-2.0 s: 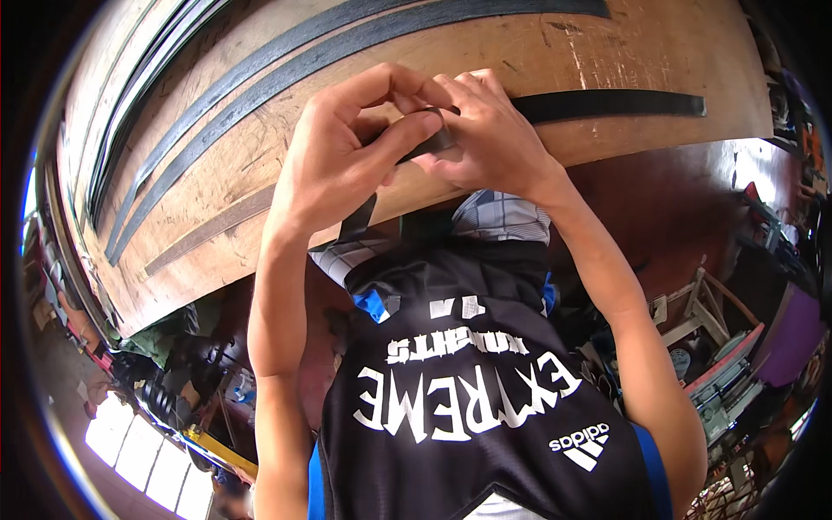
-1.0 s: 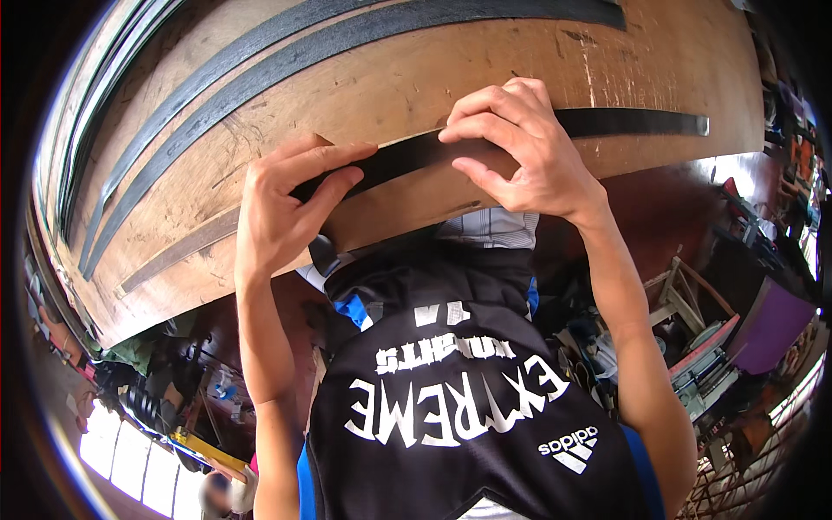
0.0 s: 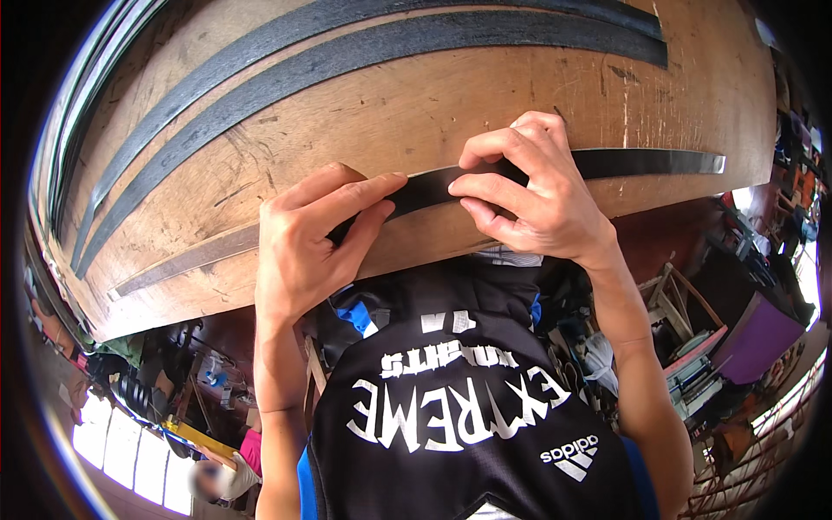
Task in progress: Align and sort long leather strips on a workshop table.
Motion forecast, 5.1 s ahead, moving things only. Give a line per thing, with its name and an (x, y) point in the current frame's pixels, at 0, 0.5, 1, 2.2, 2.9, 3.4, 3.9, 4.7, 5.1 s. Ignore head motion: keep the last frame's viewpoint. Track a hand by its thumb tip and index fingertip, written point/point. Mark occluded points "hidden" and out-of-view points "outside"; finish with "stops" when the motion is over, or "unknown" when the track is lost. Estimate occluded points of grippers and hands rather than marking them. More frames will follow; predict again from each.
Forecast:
long black leather strip: (429, 188) (425, 190) (418, 188) (423, 203) (433, 202) (454, 200) (445, 193) (430, 195) (429, 195)
left hand: (376, 209)/(398, 177) (375, 210)/(397, 179) (375, 210)/(399, 181) (373, 212)/(390, 186) (388, 221)/(390, 192) (427, 217)/(431, 195) (366, 217)/(379, 187) (370, 214)/(389, 187) (374, 213)/(389, 186)
right hand: (476, 196)/(470, 190) (471, 201)/(463, 192) (463, 201)/(451, 192) (457, 211)/(445, 186) (433, 214)/(428, 181) (438, 212)/(434, 167) (493, 200)/(484, 174) (478, 200)/(472, 192) (477, 199)/(470, 190)

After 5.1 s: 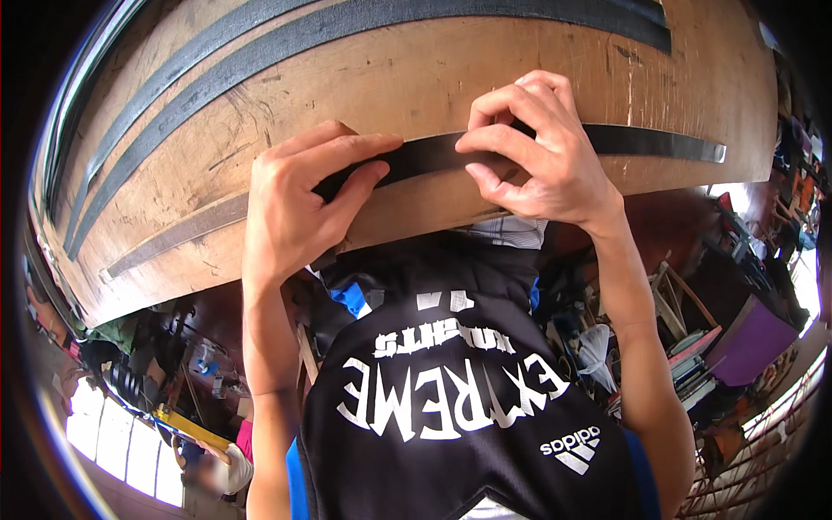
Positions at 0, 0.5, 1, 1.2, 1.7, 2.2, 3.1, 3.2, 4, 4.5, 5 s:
long black leather strip: (433, 153) (431, 158) (417, 159) (414, 158) (411, 159) (407, 160) (485, 115) (486, 114) (415, 151) (439, 163) (456, 147)
left hand: (374, 170)/(392, 141) (375, 174)/(392, 147) (368, 172)/(391, 142) (367, 173)/(391, 144) (369, 174)/(391, 142) (372, 165)/(387, 135) (379, 137)/(386, 111) (382, 136)/(389, 108) (372, 171)/(376, 134) (356, 214)/(359, 170) (351, 190)/(365, 154)
right hand: (482, 162)/(476, 149) (482, 167)/(471, 153) (456, 169)/(449, 158) (454, 170)/(449, 157) (453, 169)/(440, 156) (450, 170)/(418, 145) (610, 135)/(641, 89) (657, 129)/(682, 96) (413, 169)/(397, 126) (505, 173)/(494, 122) (510, 159)/(502, 138)

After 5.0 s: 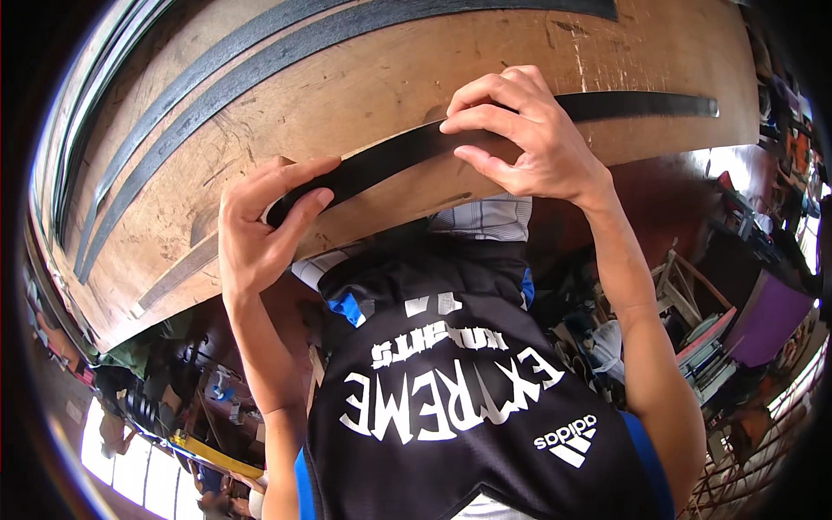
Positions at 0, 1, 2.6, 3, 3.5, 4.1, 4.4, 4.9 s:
long black leather strip: (411, 147) (389, 158) (366, 172) (365, 180) (373, 168) (370, 164) (366, 172) (362, 174)
right hand: (468, 153)/(452, 132) (460, 154)/(442, 143) (408, 174)/(389, 164) (404, 182)/(376, 166) (421, 178)/(418, 136) (401, 182)/(388, 141) (391, 192)/(375, 154) (383, 232)/(362, 146)

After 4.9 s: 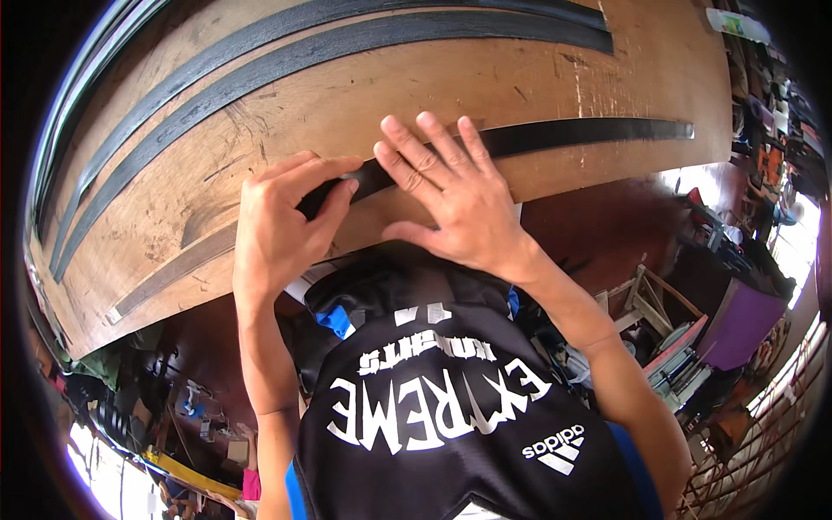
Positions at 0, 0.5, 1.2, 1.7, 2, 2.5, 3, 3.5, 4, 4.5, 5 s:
long black leather strip: (380, 174) (409, 167) (401, 177) (384, 171) (374, 177) (382, 179) (382, 175) (371, 178) (363, 181) (348, 188) (333, 195)
left hand: (347, 185)/(354, 163) (341, 192)/(349, 167) (333, 238)/(324, 197) (314, 191)/(325, 154) (310, 201)/(321, 162) (290, 238)/(298, 203) (286, 232)/(296, 193) (291, 231)/(299, 194) stops
right hand: (391, 235)/(383, 147) (499, 167)/(524, 110) (474, 170)/(464, 134) (468, 169)/(455, 130) (455, 171)/(446, 139) (442, 182)/(432, 147) (433, 177)/(424, 160) (420, 184)/(408, 170) (414, 188)/(399, 173) (393, 198)/(372, 182) (377, 206)/(351, 187)

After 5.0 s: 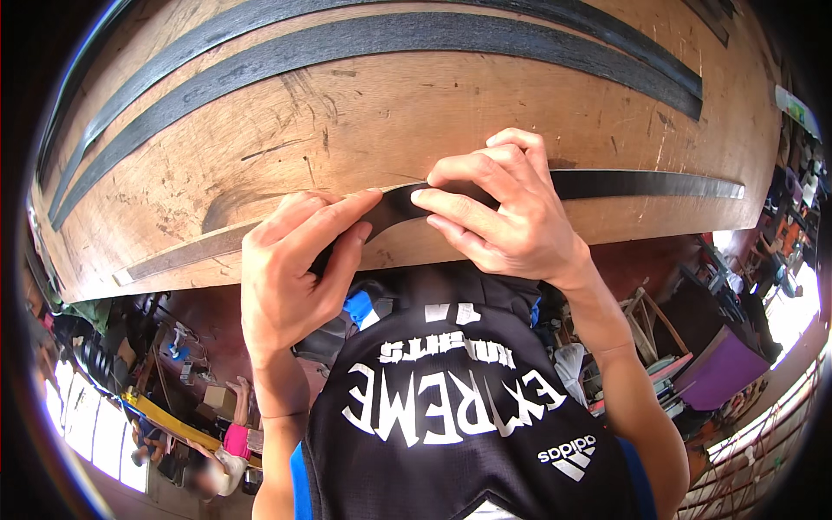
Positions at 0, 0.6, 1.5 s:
long black leather strip: (406, 201) (395, 201) (441, 203)
left hand: (350, 228)/(370, 192) (359, 231)/(370, 196) (347, 237)/(356, 210)
right hand: (448, 219)/(429, 196) (439, 220)/(415, 200) (566, 213)/(601, 154)

